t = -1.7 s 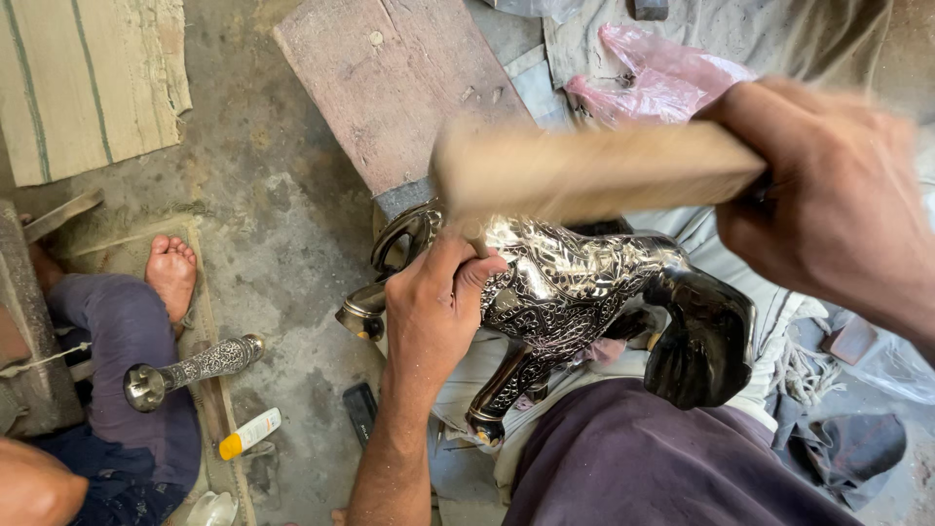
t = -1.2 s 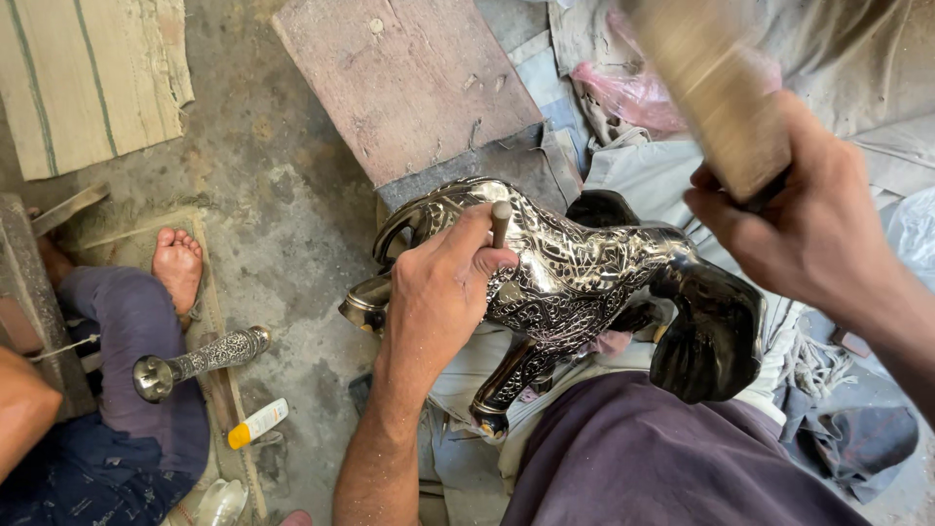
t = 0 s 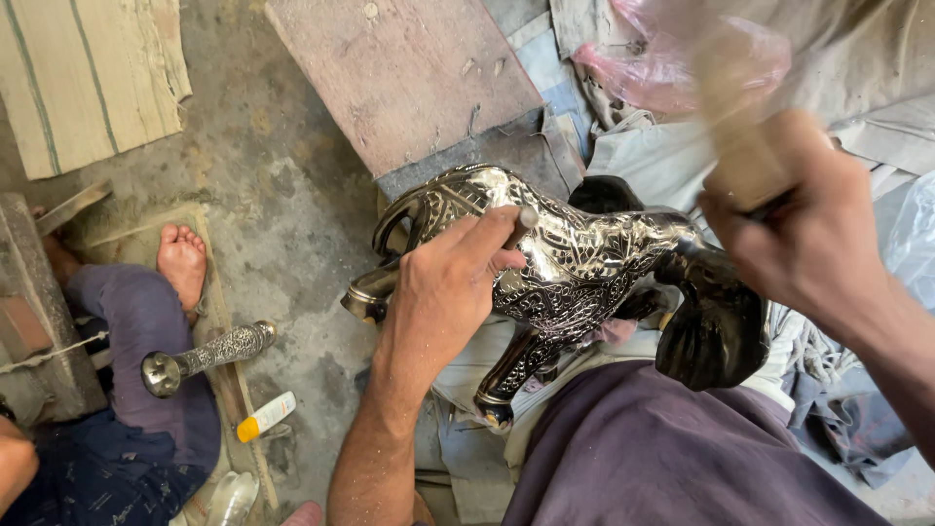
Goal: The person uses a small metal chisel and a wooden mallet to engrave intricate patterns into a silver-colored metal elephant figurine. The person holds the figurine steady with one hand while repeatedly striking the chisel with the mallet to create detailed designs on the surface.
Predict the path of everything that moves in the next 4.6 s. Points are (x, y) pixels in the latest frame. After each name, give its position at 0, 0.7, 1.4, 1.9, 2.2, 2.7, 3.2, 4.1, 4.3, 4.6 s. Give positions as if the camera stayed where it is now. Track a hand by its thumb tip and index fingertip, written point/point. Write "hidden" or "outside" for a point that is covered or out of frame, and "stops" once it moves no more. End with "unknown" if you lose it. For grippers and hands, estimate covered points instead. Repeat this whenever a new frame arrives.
wooden mallet: (735, 117) (723, 147) (646, 226) (872, 214) (878, 220) (849, 205) (572, 274) (761, 179) (660, 226) (663, 213)
small metal chisel: (522, 224) (478, 259) (502, 257) (372, 282) (385, 272) (486, 246) (501, 253) (527, 264) stops
left hand: (503, 254)/(518, 212) (498, 265)/(477, 244) (516, 268)/(510, 222) (406, 281)/(385, 267) (415, 276)/(389, 256) (509, 264)/(493, 224) (514, 273)/(530, 242) (503, 286)/(518, 256) stops
right hand: (729, 207)/(733, 167) (763, 234)/(806, 182) (723, 257)/(740, 197) (798, 296)/(806, 314) (797, 298)/(814, 299) (762, 304)/(821, 244) (676, 365)/(679, 259) (678, 357)/(703, 260) (660, 360)/(679, 259) (671, 375)/(676, 273)

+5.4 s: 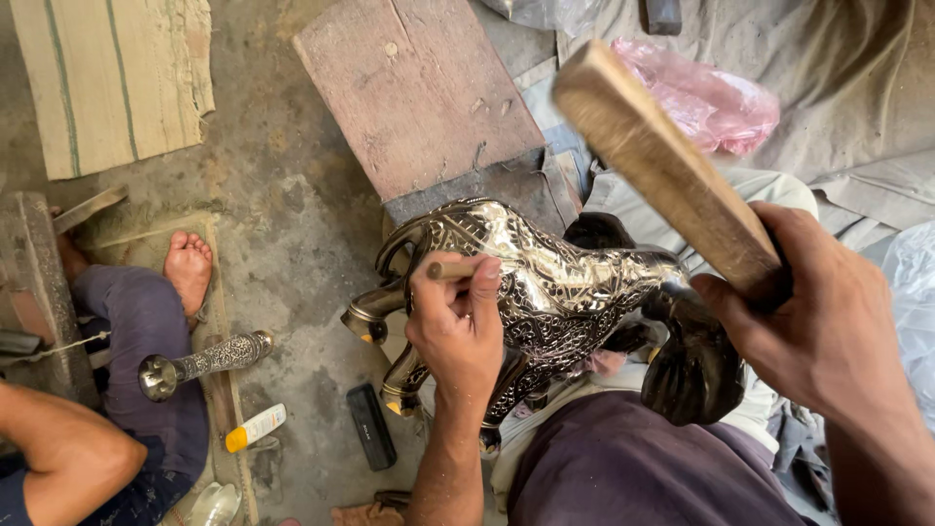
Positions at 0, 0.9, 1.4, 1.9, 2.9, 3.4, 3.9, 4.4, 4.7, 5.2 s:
wooden mallet: (675, 172) (589, 197) (516, 201) (488, 254) (547, 196) (587, 196) (636, 181) (679, 168) (654, 213) (758, 148)
small metal chisel: (454, 270) hidden hidden hidden (474, 274) (494, 260) (516, 244) (542, 240) (550, 243) (444, 237)
left hand: (489, 260)/(467, 258) (489, 260)/(477, 257) (493, 257)/(478, 259) (479, 283)/(464, 295) (504, 266)/(490, 260) (509, 267)/(492, 251) (531, 258)/(518, 228) (539, 260)/(541, 229) (539, 261)/(548, 233) (483, 241)/(461, 227)
right hand: (709, 285)/(748, 221) (623, 160)/(605, 133) (653, 168)/(630, 128) (608, 173)/(598, 137) (659, 149)/(630, 105) (680, 173)/(665, 133) (704, 184)/(700, 164) (704, 233)/(707, 210) (709, 259)/(713, 230) (746, 254)/(771, 222)

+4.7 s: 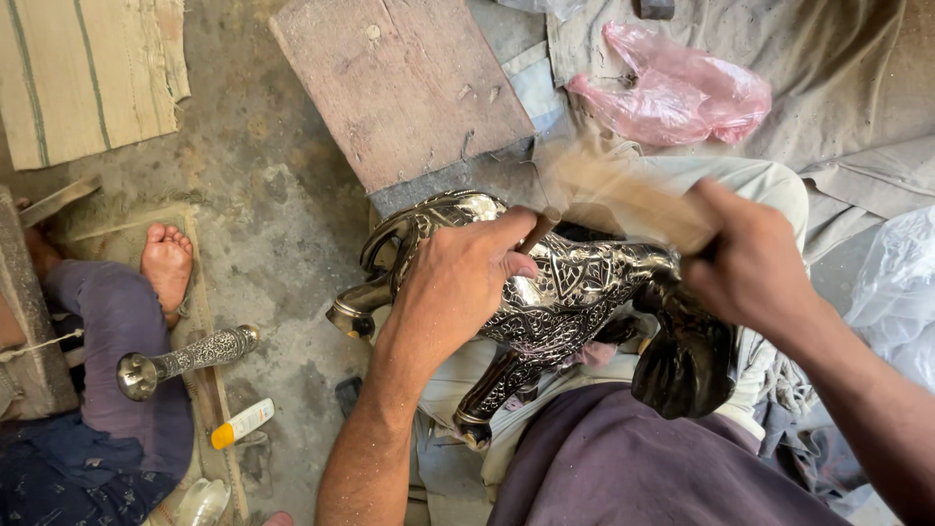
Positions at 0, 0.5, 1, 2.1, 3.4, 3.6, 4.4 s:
wooden mallet: (638, 200) (742, 133) (673, 119) (446, 157) (642, 72) (676, 64) (748, 33)
small metal chisel: (536, 232) (425, 227) (476, 253) hidden (481, 210) (503, 203) (519, 193)
left hand: (524, 251)/(534, 222) (466, 232)/(443, 217) (504, 257)/(478, 234) (492, 230)/(467, 226) (498, 235)/(481, 196) (511, 234)/(499, 187) (510, 217)/(511, 191)
right hand: (694, 247)/(698, 217) (729, 241)/(754, 208) (690, 204)/(729, 169) (618, 128)/(611, 95) (693, 131)/(675, 108) (684, 130)/(677, 102) (706, 168)/(712, 134)

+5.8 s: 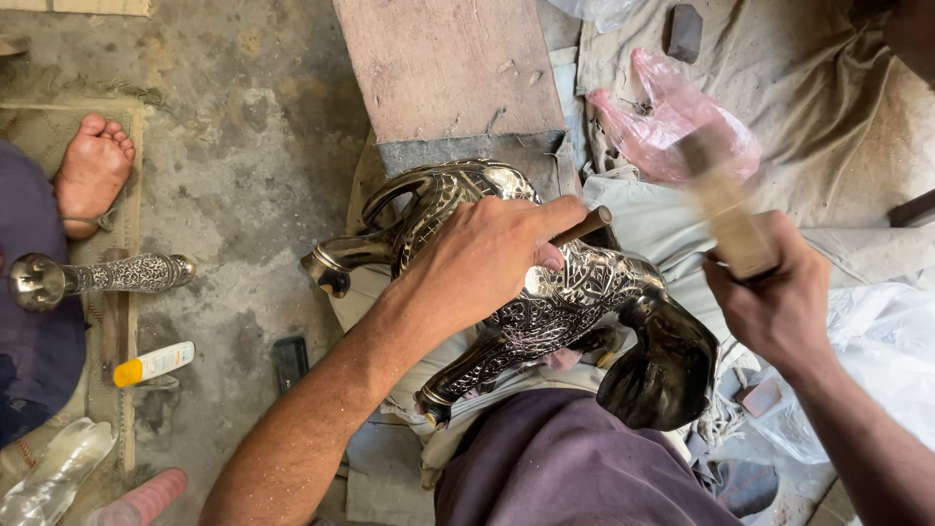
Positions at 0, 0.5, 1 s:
wooden mallet: (726, 205) (814, 184) (728, 241)
small metal chisel: (580, 228) (588, 235) (589, 251)
left hand: (528, 228)/(580, 216) (533, 239)/(583, 229) (541, 242)/(592, 234)

